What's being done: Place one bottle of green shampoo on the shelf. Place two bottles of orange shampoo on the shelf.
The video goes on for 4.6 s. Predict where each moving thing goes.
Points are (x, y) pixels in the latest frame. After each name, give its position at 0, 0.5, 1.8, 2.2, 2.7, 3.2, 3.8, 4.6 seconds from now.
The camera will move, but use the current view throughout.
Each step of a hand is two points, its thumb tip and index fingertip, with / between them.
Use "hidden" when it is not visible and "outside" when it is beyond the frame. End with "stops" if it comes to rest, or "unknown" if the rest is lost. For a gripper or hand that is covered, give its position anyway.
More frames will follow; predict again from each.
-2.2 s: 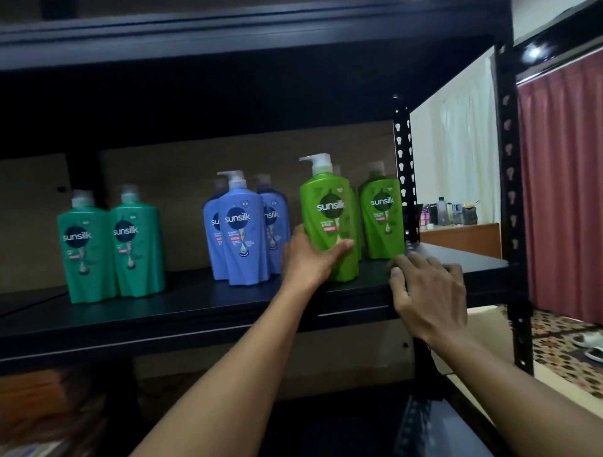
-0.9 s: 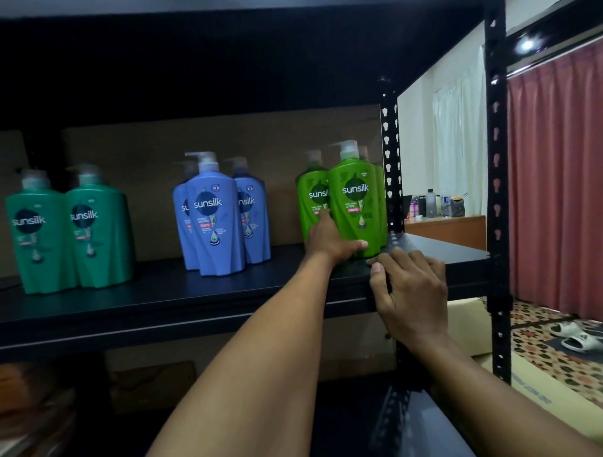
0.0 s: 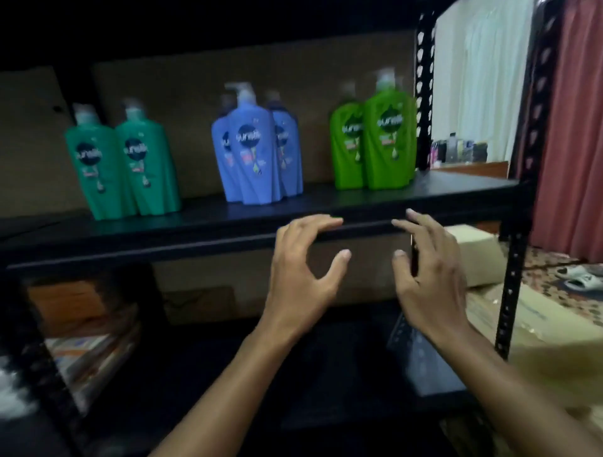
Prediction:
orange shampoo bottle: hidden outside outside outside outside (242, 361) (263, 345) (315, 324)
orange shampoo bottle: hidden outside outside outside outside (309, 360) (306, 340) (367, 308)
left hand: (346, 252)/(341, 223) outside outside outside outside (264, 356)/(251, 339) (282, 361)/(265, 336) (323, 360)/(315, 336)
right hand: (400, 253)/(396, 222) outside outside outside outside (319, 377)/(314, 369) (296, 368)/(315, 338) (358, 333)/(370, 316)

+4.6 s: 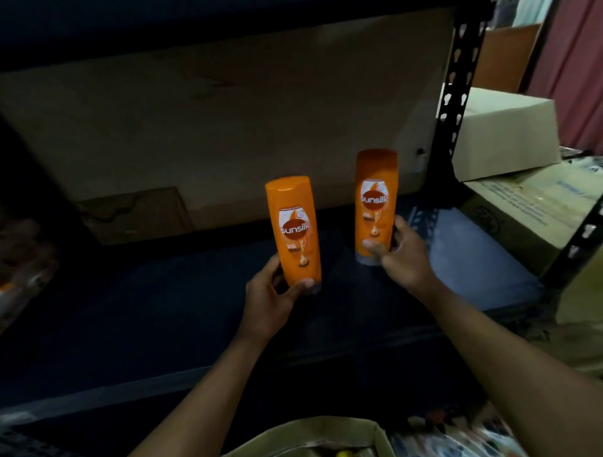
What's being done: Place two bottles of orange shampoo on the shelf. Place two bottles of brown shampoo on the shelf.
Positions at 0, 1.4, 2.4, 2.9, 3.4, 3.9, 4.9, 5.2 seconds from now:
orange shampoo bottle: (295, 234) (377, 183) (386, 184) stops
orange shampoo bottle: (375, 206) (421, 181) stops
left hand: (310, 282)/(297, 250) (390, 222)/(372, 214) (383, 266)/(357, 235) (327, 429)/(318, 396) outside outside outside outside
right hand: (359, 242)/(375, 219) (414, 215)/(430, 187) (413, 260)/(459, 216) (378, 417)/(365, 373) outside outside outside outside

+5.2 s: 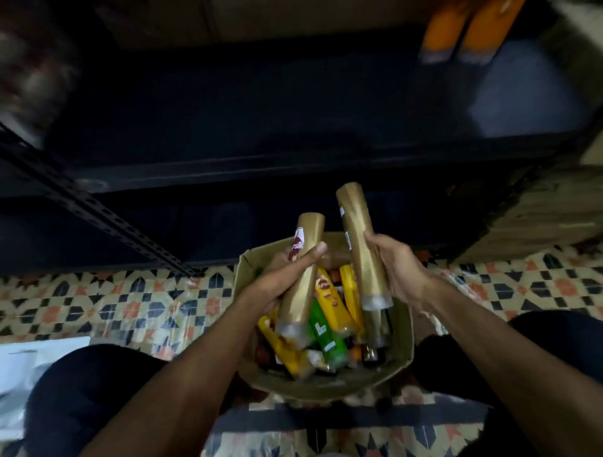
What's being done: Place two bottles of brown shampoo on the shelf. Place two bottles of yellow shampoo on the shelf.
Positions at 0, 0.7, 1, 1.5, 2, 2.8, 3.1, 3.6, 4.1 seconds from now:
brown shampoo bottle: (301, 278) (290, 4) outside outside outside outside outside outside outside
brown shampoo bottle: (364, 246) (421, 11) (397, 14) outside outside outside outside outside outside
left hand: (330, 248)/(321, 257) (317, 65)/(289, 19) (331, 66)/(303, 12) (329, 93)/(308, 63) (347, 70)/(321, 44) (356, 49)/(332, 44) (355, 50)/(332, 44) (350, 74)/(311, 45) (319, 193)/(309, 167)
right hand: (360, 232)/(347, 252) (363, 67)/(409, 21) (353, 70)/(396, 23) (360, 74)/(393, 38) (365, 49)/(384, 28) (366, 52)/(383, 32) (368, 52)/(385, 31) (383, 84)/(415, 44) (382, 182)/(382, 138)

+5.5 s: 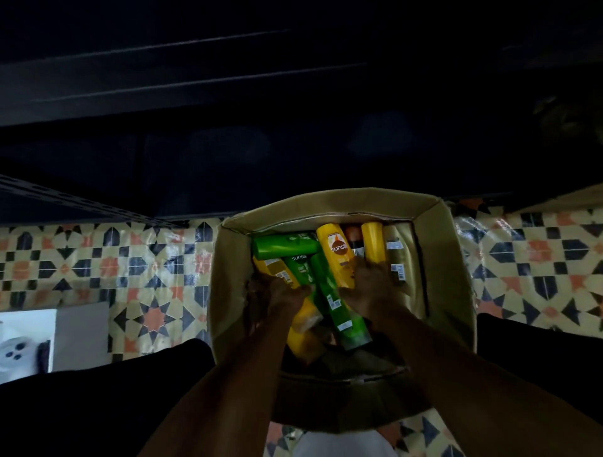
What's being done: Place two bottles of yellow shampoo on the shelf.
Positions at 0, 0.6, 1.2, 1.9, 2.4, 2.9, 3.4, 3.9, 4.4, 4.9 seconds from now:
yellow shampoo bottle: (287, 290) (283, 309) (279, 406) hidden hidden hidden hidden hidden hidden outside
yellow shampoo bottle: (340, 261) (356, 300) (577, 434) hidden hidden hidden outside outside outside outside
left hand: (316, 284)/(263, 278) (308, 296)/(300, 300) (333, 287)/(323, 248) unknown
right hand: (336, 290)/(358, 262) (331, 312)/(355, 300) (467, 284)/(414, 248) unknown

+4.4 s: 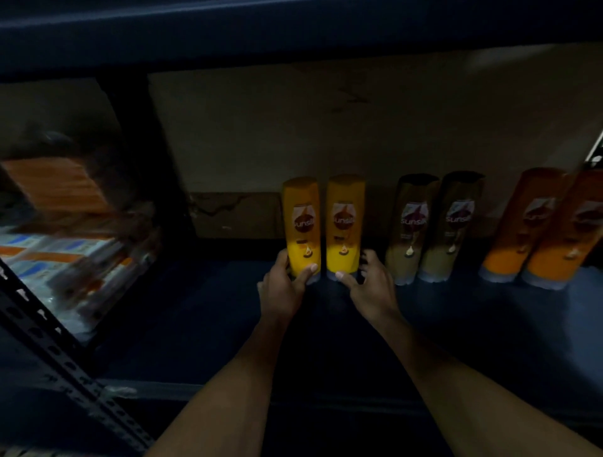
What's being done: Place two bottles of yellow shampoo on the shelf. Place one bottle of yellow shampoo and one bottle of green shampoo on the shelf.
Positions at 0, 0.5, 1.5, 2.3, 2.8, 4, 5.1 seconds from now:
yellow shampoo bottle: (344, 227) (344, 227) (355, 221) stops
yellow shampoo bottle: hidden hidden hidden outside outside outside (364, 313)
slim green shampoo bottle: outside outside outside outside outside outside (438, 293)
left hand: (317, 262)/(301, 253) (317, 265)/(301, 254) (309, 339)/(293, 301) outside outside outside (376, 330)/(352, 289)
right hand: (335, 271)/(350, 255) (339, 268)/(352, 260) (356, 338)/(363, 295) outside outside outside (391, 338)/(431, 298)

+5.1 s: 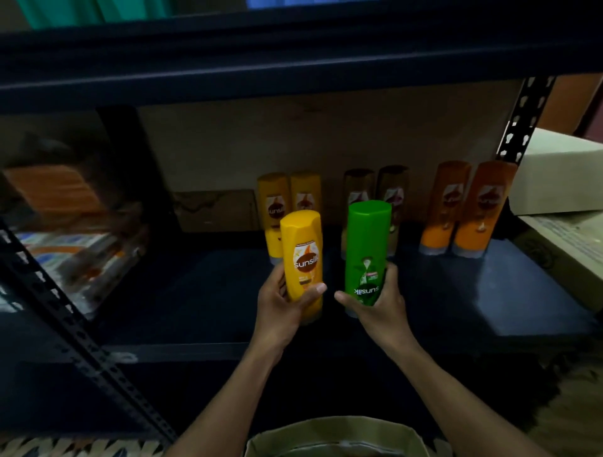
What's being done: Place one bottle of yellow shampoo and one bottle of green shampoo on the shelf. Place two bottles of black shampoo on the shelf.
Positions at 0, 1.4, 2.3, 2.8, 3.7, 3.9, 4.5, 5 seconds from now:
yellow shampoo bottle: (303, 266) (294, 226) stops
slim green shampoo bottle: (367, 256) (364, 258) (342, 272) (260, 262) (227, 219) stops
left hand: (321, 286)/(304, 258) (305, 261)/(290, 249) (269, 280)/(275, 279) (276, 306)/(250, 272) (244, 250)/(229, 241) (245, 248)/(231, 241) (232, 275)/(210, 254) (272, 417)/(273, 399)
right hand: (336, 294)/(368, 264) (338, 304)/(360, 274) (356, 265)/(369, 236) (251, 252)/(260, 206) (275, 307)/(277, 292) (275, 308)/(277, 292) (274, 310)/(278, 295) (337, 426)/(321, 391)

